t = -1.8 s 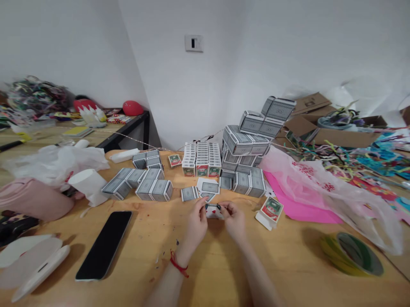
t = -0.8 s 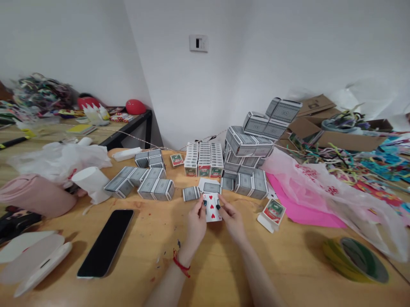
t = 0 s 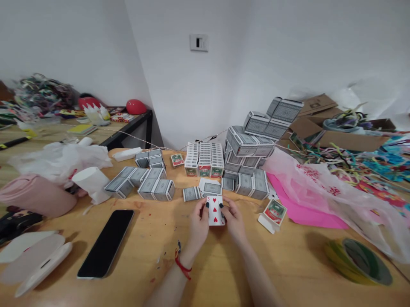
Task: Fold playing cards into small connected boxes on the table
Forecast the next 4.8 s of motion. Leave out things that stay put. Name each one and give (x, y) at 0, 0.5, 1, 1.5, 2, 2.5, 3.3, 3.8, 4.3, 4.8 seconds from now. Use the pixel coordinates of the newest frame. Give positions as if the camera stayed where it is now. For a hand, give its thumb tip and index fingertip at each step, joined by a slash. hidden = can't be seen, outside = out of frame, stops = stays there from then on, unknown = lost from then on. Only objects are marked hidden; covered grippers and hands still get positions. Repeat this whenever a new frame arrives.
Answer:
red hearts playing cards: (215, 211) (215, 211) (216, 213) (215, 214) (214, 215) (208, 217) (208, 215) (214, 213) (211, 213) (214, 210)
left hand: (207, 207)/(208, 199) (206, 207)/(207, 196) (208, 207)/(209, 200) (209, 208)/(212, 205) (208, 209)/(213, 206) (203, 208)/(210, 206) (208, 204)/(209, 207) (210, 207)/(214, 208) stops
right hand: (221, 207)/(220, 199) (220, 207)/(220, 195) (220, 207)/(217, 203) (221, 208)/(219, 206) (220, 209)/(218, 207) (218, 209)/(216, 208) (214, 208)/(214, 209) (218, 208)/(218, 209) (214, 213)/(211, 210) (217, 211)/(215, 209)

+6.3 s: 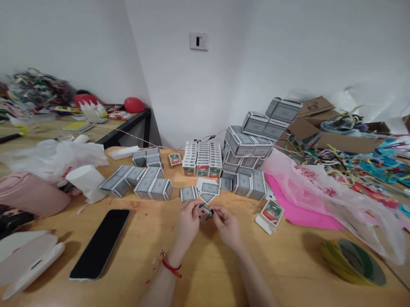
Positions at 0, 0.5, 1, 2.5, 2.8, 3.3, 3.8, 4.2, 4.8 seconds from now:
left hand: (197, 207)/(203, 205) (208, 208)/(204, 206) (210, 211)/(206, 209) (200, 205)/(201, 201) (203, 204)/(205, 202) (201, 208)/(204, 204) (203, 209)/(205, 206) stops
right hand: (212, 212)/(209, 210) (216, 206)/(216, 208) (218, 204)/(216, 206) (210, 210)/(208, 208) (216, 206)/(215, 206) (215, 208)/(215, 207) (216, 212)/(214, 208) stops

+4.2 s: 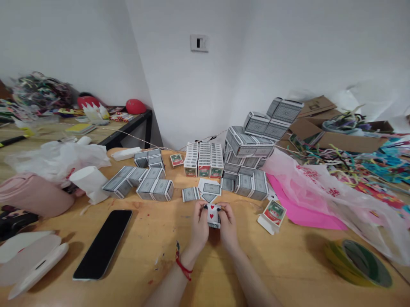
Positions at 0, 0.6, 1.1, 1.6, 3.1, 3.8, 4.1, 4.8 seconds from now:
red hearts playing cards: (213, 215) (213, 216) (214, 217) (214, 215) (204, 217) (202, 214) (206, 213) (212, 212)
left hand: (206, 210)/(208, 207) (206, 212)/(208, 209) (207, 211)/(210, 209) (207, 209)/(211, 209) (208, 207)/(207, 209) (204, 202)/(204, 204) (203, 205)/(208, 200) (209, 210)/(209, 210)
right hand: (219, 212)/(217, 209) (219, 214)/(217, 211) (220, 214)/(217, 211) (219, 212)/(219, 210) (208, 215)/(206, 216) (208, 215)/(203, 213) (211, 211)/(207, 210) (219, 214)/(212, 208)

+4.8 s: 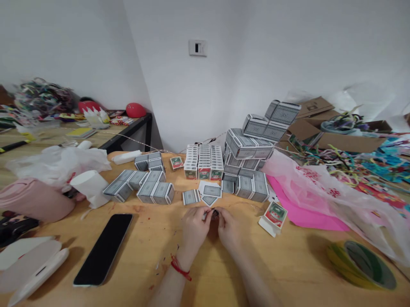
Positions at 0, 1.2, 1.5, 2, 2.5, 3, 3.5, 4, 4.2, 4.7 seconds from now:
left hand: (210, 212)/(210, 212) (205, 217)/(214, 210) (208, 215)/(215, 210) (208, 213)/(212, 212) (201, 213)/(209, 207) (205, 212)/(208, 205) (203, 212)/(208, 207) (207, 210)/(208, 207) (206, 210)/(209, 210) (203, 212)/(209, 208)

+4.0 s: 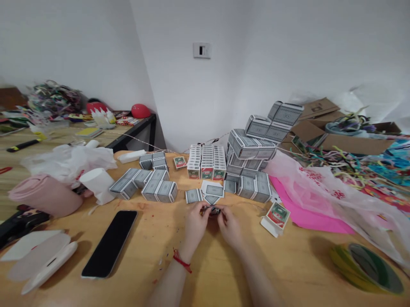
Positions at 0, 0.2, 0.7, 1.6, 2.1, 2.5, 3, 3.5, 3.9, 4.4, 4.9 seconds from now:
left hand: (209, 209)/(210, 206) (208, 209)/(211, 208) (205, 210)/(211, 207) (205, 216)/(216, 207) (211, 211)/(213, 210) (211, 208)/(212, 209) (212, 213)/(213, 204) (208, 212)/(213, 207) (212, 211)/(216, 209) (206, 213)/(216, 207) (212, 211)/(217, 203)

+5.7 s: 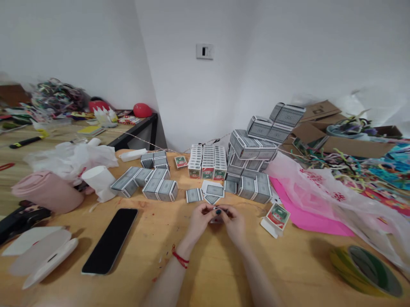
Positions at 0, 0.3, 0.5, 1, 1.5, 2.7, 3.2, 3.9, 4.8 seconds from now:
left hand: (219, 211)/(216, 211) (217, 209)/(214, 211) (213, 206)/(210, 210) (213, 208)/(213, 210) (209, 208)/(212, 209) (210, 208)/(213, 204) (209, 206)/(212, 204) (212, 206)/(215, 202) (215, 208)/(217, 208)

